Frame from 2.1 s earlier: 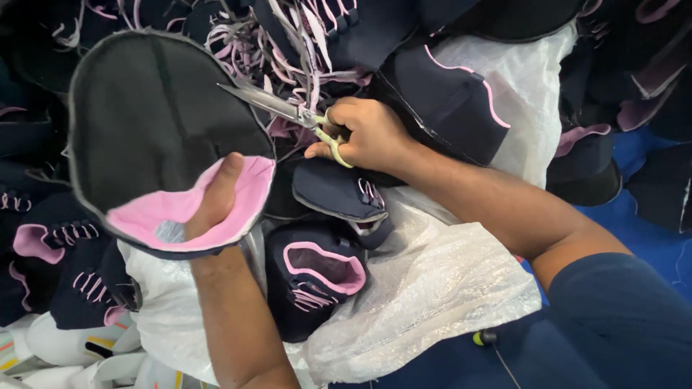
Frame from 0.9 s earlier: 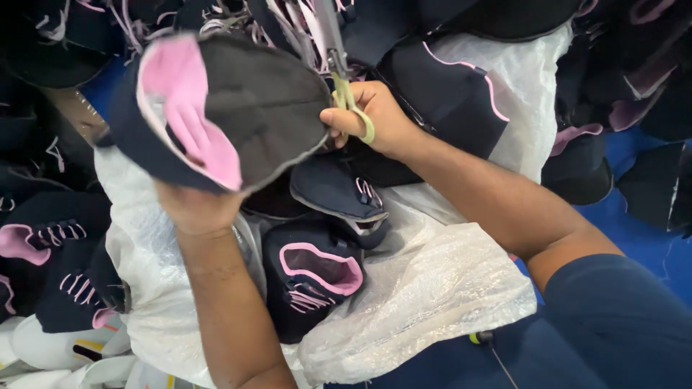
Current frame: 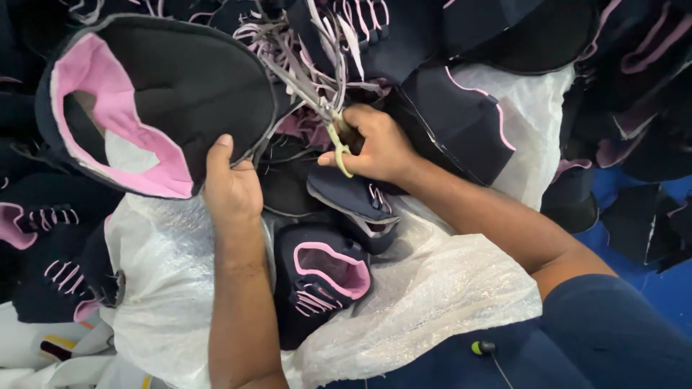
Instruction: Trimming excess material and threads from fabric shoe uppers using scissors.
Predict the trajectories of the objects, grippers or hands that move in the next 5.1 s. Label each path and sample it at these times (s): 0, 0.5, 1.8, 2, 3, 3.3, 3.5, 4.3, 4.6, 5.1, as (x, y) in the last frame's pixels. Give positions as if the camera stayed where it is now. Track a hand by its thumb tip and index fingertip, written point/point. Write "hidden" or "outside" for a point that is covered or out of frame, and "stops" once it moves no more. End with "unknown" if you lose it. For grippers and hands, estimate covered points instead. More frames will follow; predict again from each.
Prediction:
scissors with pale green handles: (327, 111) (323, 109) (333, 101) (333, 101) (336, 94) (340, 92) (342, 90) (333, 107) (335, 112) (336, 114)
navy shoe upper with pink lining: (160, 106) (168, 100) (199, 95) (208, 99) (224, 99) (229, 99) (219, 96) (210, 95) stops
left hand: (223, 143)/(210, 116) (231, 143)/(216, 116) (241, 161)/(226, 128) (249, 163)/(230, 124) (250, 162)/(239, 119) (255, 163)/(246, 122) (244, 160)/(237, 115) (234, 156)/(233, 114) (240, 155)/(233, 114) (239, 157)/(234, 125)
right hand: (323, 162)/(342, 133) (322, 155)/(344, 138) (330, 134)/(361, 123) (330, 138)/(362, 119) (334, 125)/(368, 121) (337, 122)/(367, 123) (335, 122)/(364, 123) (328, 146)/(358, 130) (332, 151)/(357, 136) (333, 150)/(352, 142)

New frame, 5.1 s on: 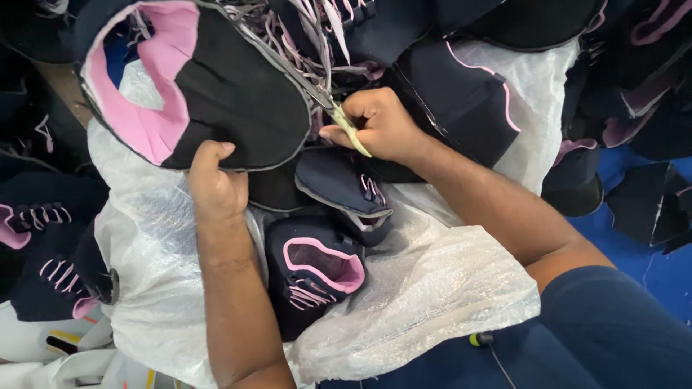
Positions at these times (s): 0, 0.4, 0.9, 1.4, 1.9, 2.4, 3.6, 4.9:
scissors with pale green handles: (328, 102) (336, 77) (328, 83) (330, 85) (323, 90) (334, 80) (274, 154) (278, 107)
navy shoe upper with pink lining: (192, 82) (226, 120) (232, 92) (226, 107) (226, 114) (235, 110) hidden hidden
left hand: (227, 148)/(220, 114) (183, 143)/(158, 110) (173, 132)/(156, 86) (192, 141)/(178, 95) (200, 145)/(170, 103) (198, 141)/(177, 97) (95, 106)/(49, 83) (179, 97)/(203, 108)
right hand: (325, 139)/(346, 130) (326, 116)/(342, 119) (331, 121)/(345, 116) (329, 127)/(349, 107) (322, 121)/(345, 102) (326, 115)/(354, 114) (282, 183)/(308, 167) unknown

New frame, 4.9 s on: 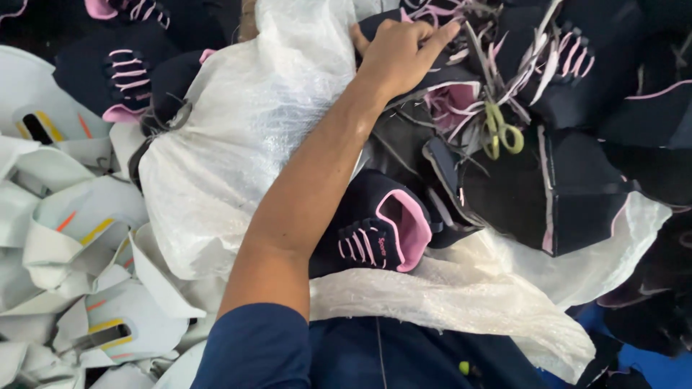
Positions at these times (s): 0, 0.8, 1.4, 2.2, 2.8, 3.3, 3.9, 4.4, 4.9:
scissors with pale green handles: (490, 99) (490, 99) (490, 99) (490, 99) (490, 99) (490, 99) (503, 87) (486, 116) (489, 120)
navy shoe upper with pink lining: (419, 99) (419, 99) (419, 99) (419, 99) (419, 99) (419, 99) (444, 86) (436, 90) (441, 47)
left hand: (452, 30)/(428, 53) (453, 21)/(428, 46) (452, 22)/(430, 45) (459, 21)/(437, 41) (478, 38)/(461, 45) (467, 28)/(451, 38) (452, 41)/(430, 47) (444, 53)/(419, 64) outside/(383, 5)

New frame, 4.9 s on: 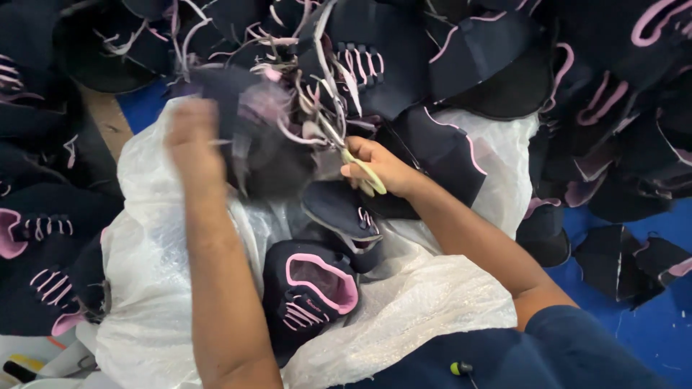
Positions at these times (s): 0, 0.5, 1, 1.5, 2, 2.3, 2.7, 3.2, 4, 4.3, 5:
scissors with pale green handles: (341, 146) (329, 144) (323, 143) (323, 135) (316, 143) (309, 149) (314, 148) (314, 147) (308, 165) (332, 145) (338, 131)
navy shoe upper with pink lining: (251, 132) (211, 101) (214, 107) (213, 105) (158, 81) (212, 86) (217, 85) (221, 86) (146, 176) (254, 189) (172, 148)
left hand: (188, 116)/(198, 121) (227, 114)/(212, 128) (226, 115)/(212, 119) (188, 109)/(192, 114) (203, 132)/(202, 110) (166, 135)/(225, 99) (223, 130)/(207, 107) (211, 139)/(206, 132) (160, 157)/(167, 134) (198, 162)/(217, 129) (230, 135)/(232, 118)
right hand: (343, 172)/(340, 163) (336, 186)/(320, 159) (334, 177)/(321, 153) (344, 163)/(323, 139) (336, 176)/(334, 149) (326, 178)/(325, 174) (324, 176)/(325, 172) (322, 176)/(324, 172) (330, 197)/(326, 176) (333, 202)/(326, 172) (328, 171)/(328, 161)

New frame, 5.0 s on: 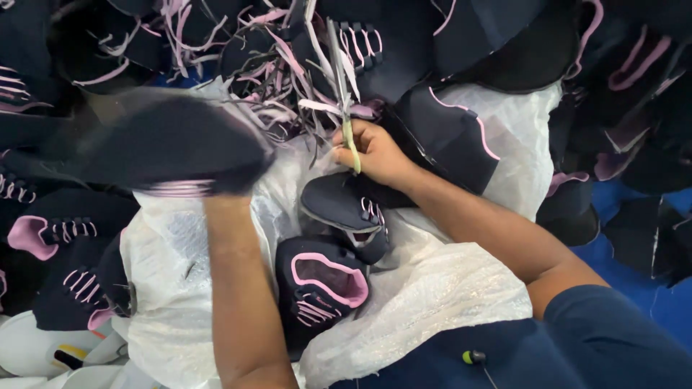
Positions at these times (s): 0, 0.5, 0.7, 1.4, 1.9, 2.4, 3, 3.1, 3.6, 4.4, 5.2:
scissors with pale green handles: (345, 111) (342, 109) (344, 113) (330, 143) (322, 129) (340, 147) (335, 156) (336, 153) (323, 153) (323, 146) (326, 145)
navy shoe upper with pink lining: (173, 146) (278, 179) (318, 183) (310, 196) (325, 185) (326, 193) (319, 191) (317, 190) (272, 184) (274, 192) (278, 189)
left hand: (231, 127)/(232, 109) (259, 135)/(248, 121) (281, 136)/(275, 128) (249, 151)/(235, 149) (294, 161)/(269, 147) (316, 171)/(319, 127) (311, 160)/(315, 145) (306, 162)/(310, 143) (247, 161)/(248, 143) (246, 204)/(249, 192) (236, 211)/(242, 199)
right hand: (337, 155)/(337, 144) (340, 147)/(337, 147) (337, 157)/(337, 151) (343, 193)/(339, 179) (336, 181)/(324, 162) (341, 162)/(339, 150) (333, 169)/(340, 152) (331, 170)/(341, 150) (345, 162)/(351, 132) (344, 158)/(355, 138) (350, 162)/(356, 144)

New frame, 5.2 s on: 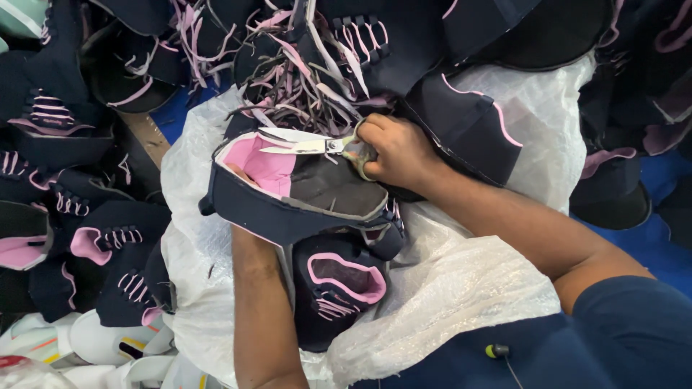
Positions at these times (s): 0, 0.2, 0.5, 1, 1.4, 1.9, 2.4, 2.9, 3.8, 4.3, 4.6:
scissors with pale green handles: (332, 145) (333, 149) (332, 146) (328, 156) (332, 162) (338, 158) (335, 153) (339, 153) (333, 161) (335, 151) (337, 144)
navy shoe upper with pink lining: (294, 189) (295, 192) (290, 192) (303, 207) (301, 208) (310, 219) (307, 217) (276, 215) (188, 174) (173, 158) (221, 106)
left hand: (255, 214)/(261, 202) (256, 215)/(262, 203) (254, 218)/(262, 206) (261, 197)/(273, 185) (272, 166)/(291, 154) (270, 161)/(286, 151) (267, 158)/(283, 141) (255, 161)/(270, 159) (222, 152)/(237, 148) (223, 143)/(256, 143) (240, 146)/(242, 135)
right hand: (359, 159)/(363, 140) (363, 161)/(362, 147) (366, 160)/(359, 152) (351, 174)/(356, 155) (349, 185)/(362, 168) (347, 187)/(368, 168) (342, 188)/(359, 154) (341, 187)/(364, 166) (342, 185)/(363, 174) (340, 181)/(364, 167) (341, 173)/(362, 158)

